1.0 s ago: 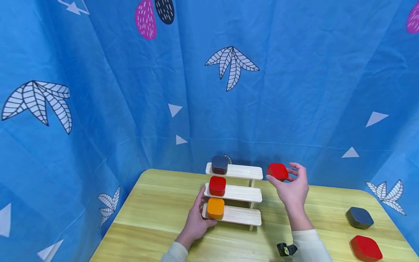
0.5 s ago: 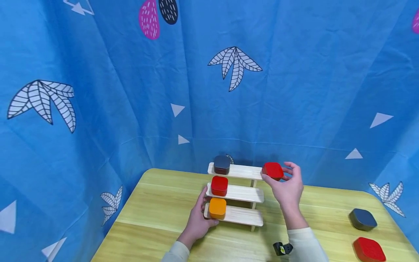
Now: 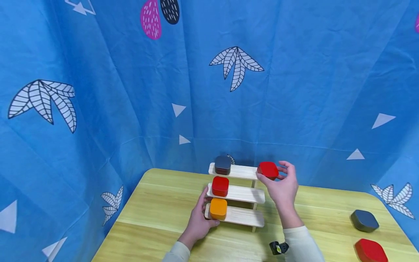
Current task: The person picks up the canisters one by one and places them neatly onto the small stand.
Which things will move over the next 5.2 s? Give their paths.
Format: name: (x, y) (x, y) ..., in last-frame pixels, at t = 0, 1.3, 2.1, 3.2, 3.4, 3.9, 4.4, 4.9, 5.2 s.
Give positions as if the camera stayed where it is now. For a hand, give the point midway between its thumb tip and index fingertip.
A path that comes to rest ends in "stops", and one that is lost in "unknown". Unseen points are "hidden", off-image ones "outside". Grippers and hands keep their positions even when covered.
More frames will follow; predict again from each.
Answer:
red square canister: (268, 170) (257, 168) stops
right hand: (270, 167) (257, 165) (255, 168) (268, 178) (271, 179) (277, 182) (284, 186) (291, 190) (294, 193)

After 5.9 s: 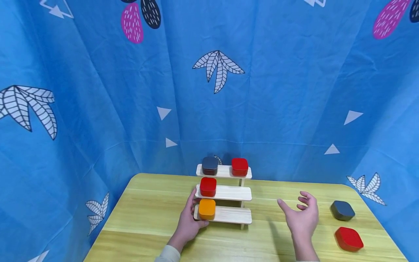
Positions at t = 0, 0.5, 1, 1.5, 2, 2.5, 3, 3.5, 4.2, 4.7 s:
right hand: (290, 195) (300, 201) (309, 206) (317, 210) (326, 217) (339, 225) (341, 232) (347, 238) stops

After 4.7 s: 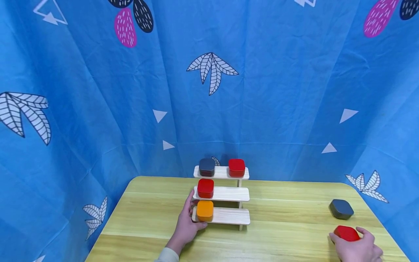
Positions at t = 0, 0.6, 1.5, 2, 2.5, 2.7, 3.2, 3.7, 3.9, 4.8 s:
red square canister: (346, 234) (346, 232) (340, 225) (332, 220) (325, 216) (322, 214) (316, 211) (311, 208) (311, 206) (304, 200)
right hand: (347, 236) (349, 230) (342, 220) (334, 214) (328, 211) (326, 210) (322, 207) (317, 205) (316, 203) (310, 197)

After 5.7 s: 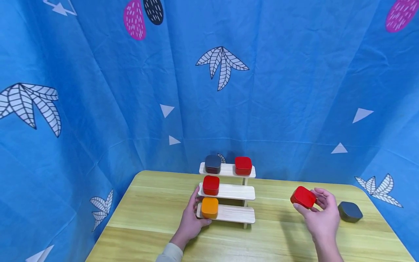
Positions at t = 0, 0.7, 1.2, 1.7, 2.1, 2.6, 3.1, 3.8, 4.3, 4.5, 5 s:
red square canister: (303, 198) (290, 193) (280, 192) (271, 191) (265, 191) (258, 190) (254, 189) (250, 188) (247, 187) (246, 187) (244, 187)
right hand: (305, 195) (292, 190) (282, 188) (273, 188) (267, 188) (260, 187) (256, 186) (252, 186) (249, 185) stops

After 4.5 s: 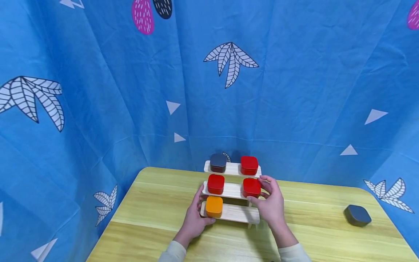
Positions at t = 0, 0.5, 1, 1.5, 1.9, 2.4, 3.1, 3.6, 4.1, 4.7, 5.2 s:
right hand: (254, 185) (253, 185) (253, 186) (257, 187) (263, 189) (272, 189) (288, 191) (296, 193) (307, 197) (320, 201) (327, 205)

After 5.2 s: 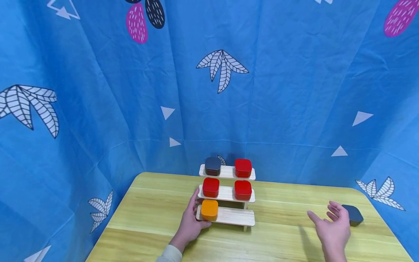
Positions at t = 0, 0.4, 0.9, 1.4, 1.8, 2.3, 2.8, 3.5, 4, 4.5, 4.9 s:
right hand: (320, 205) (324, 207) (329, 209) (335, 211) (338, 211) (342, 214) (346, 215) (351, 215) stops

